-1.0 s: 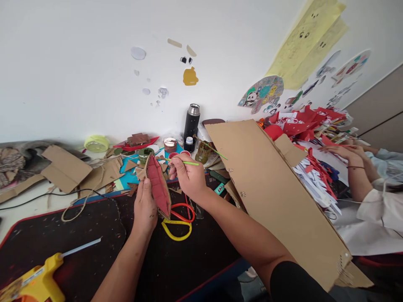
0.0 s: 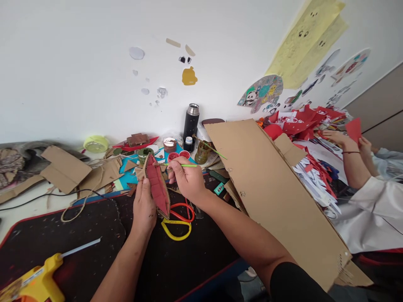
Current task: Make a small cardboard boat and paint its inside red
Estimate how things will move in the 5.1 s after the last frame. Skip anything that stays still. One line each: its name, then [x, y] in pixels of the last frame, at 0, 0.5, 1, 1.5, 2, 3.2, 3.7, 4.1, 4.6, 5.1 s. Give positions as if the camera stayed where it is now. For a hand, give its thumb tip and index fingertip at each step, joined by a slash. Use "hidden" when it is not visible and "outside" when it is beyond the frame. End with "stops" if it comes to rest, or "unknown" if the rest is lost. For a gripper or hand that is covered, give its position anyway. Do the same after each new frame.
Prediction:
thin green paintbrush: [177, 164] [174, 168] [176, 177] [177, 170] [176, 169] [175, 172] [173, 176] [174, 171] [173, 183] [176, 168]
right hand: [172, 161]/[167, 170] [168, 166]/[164, 174] [170, 172]/[167, 181] [171, 165]/[166, 174] [172, 165]/[168, 174] [170, 169]/[165, 177] [166, 173]/[163, 182] [169, 168]/[165, 177] [166, 180]/[165, 190] [171, 164]/[168, 174]

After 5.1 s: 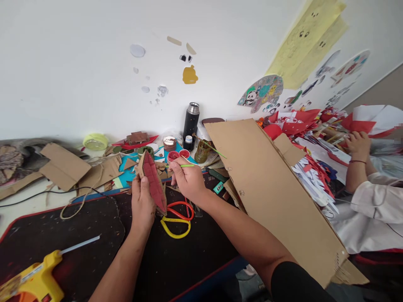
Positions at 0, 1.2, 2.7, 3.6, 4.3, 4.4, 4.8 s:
thin green paintbrush: [176, 166] [176, 170] [176, 177] [178, 177] [176, 177] [175, 175] [173, 183]
right hand: [171, 162]/[167, 172] [171, 167]/[168, 176] [170, 174]/[167, 183] [173, 172]/[170, 182] [168, 174]/[165, 184] [168, 171]/[164, 180] [165, 180]/[164, 189]

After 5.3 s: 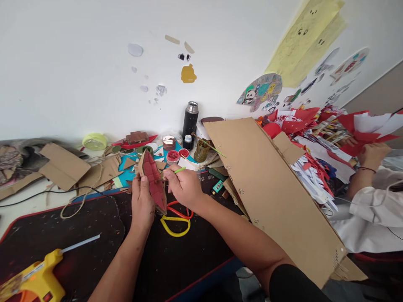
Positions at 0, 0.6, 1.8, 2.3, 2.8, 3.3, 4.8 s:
thin green paintbrush: [170, 174] [175, 185] [176, 179] [172, 181] [179, 176] [176, 175] [178, 184]
right hand: [164, 170]/[161, 180] [168, 181]/[166, 191] [169, 175]/[166, 185] [164, 179]/[161, 187] [172, 172]/[168, 181] [169, 172]/[166, 182] [173, 181]/[170, 192]

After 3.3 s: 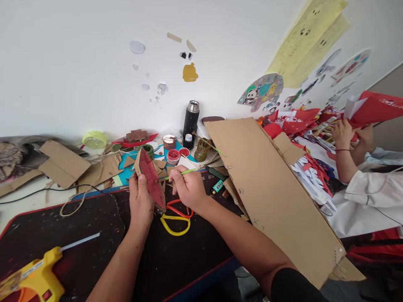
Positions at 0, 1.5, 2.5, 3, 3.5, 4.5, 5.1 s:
thin green paintbrush: [177, 174] [179, 184] [183, 186] [185, 186] [190, 184] [180, 190] [181, 189]
right hand: [170, 170]/[167, 181] [173, 180]/[170, 191] [175, 182]/[173, 191] [178, 181]/[177, 193] [185, 179]/[181, 191] [172, 185]/[172, 198] [174, 183]/[175, 196]

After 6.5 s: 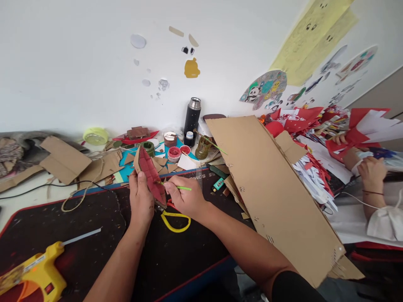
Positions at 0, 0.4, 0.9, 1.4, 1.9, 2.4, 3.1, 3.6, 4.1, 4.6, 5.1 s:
small cardboard boat with red inside: [150, 176] [153, 176] [152, 176] [152, 175] [150, 176] [152, 176] [150, 176] [149, 175] [149, 175] [148, 175] [143, 174]
thin green paintbrush: [176, 187] [178, 176] [182, 178] [184, 187] [182, 187] [181, 184] [180, 189] [180, 190] [179, 192] [178, 194] [180, 189]
left hand: [140, 170]/[142, 166] [144, 170]/[146, 166] [142, 170]/[145, 166] [141, 170]/[143, 165] [139, 170]/[142, 166] [141, 170]/[143, 166] [140, 170]/[142, 165] [140, 171]/[141, 164] [141, 171]/[140, 163] [141, 172]/[139, 163] [135, 173]/[134, 164]
right hand: [164, 183]/[167, 195] [169, 171]/[169, 183] [172, 173]/[172, 186] [176, 181]/[176, 195] [174, 183]/[175, 197] [173, 179]/[173, 192] [173, 185]/[176, 199] [171, 186]/[175, 198] [171, 187]/[172, 200] [168, 189]/[170, 201] [174, 185]/[175, 197]

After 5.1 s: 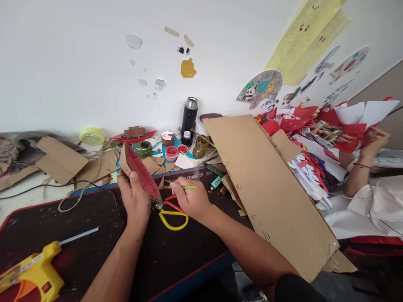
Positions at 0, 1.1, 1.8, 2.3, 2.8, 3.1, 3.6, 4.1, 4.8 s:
thin green paintbrush: [178, 187] [181, 186] [176, 189] [176, 187] [177, 195] [179, 194] [179, 184] stops
right hand: [171, 183]/[172, 195] [173, 182]/[174, 196] [167, 185]/[169, 198] [167, 183]/[167, 196] [169, 190]/[171, 204] [172, 188]/[173, 202] [171, 178]/[171, 193] [175, 179]/[174, 194] [176, 179]/[176, 193]

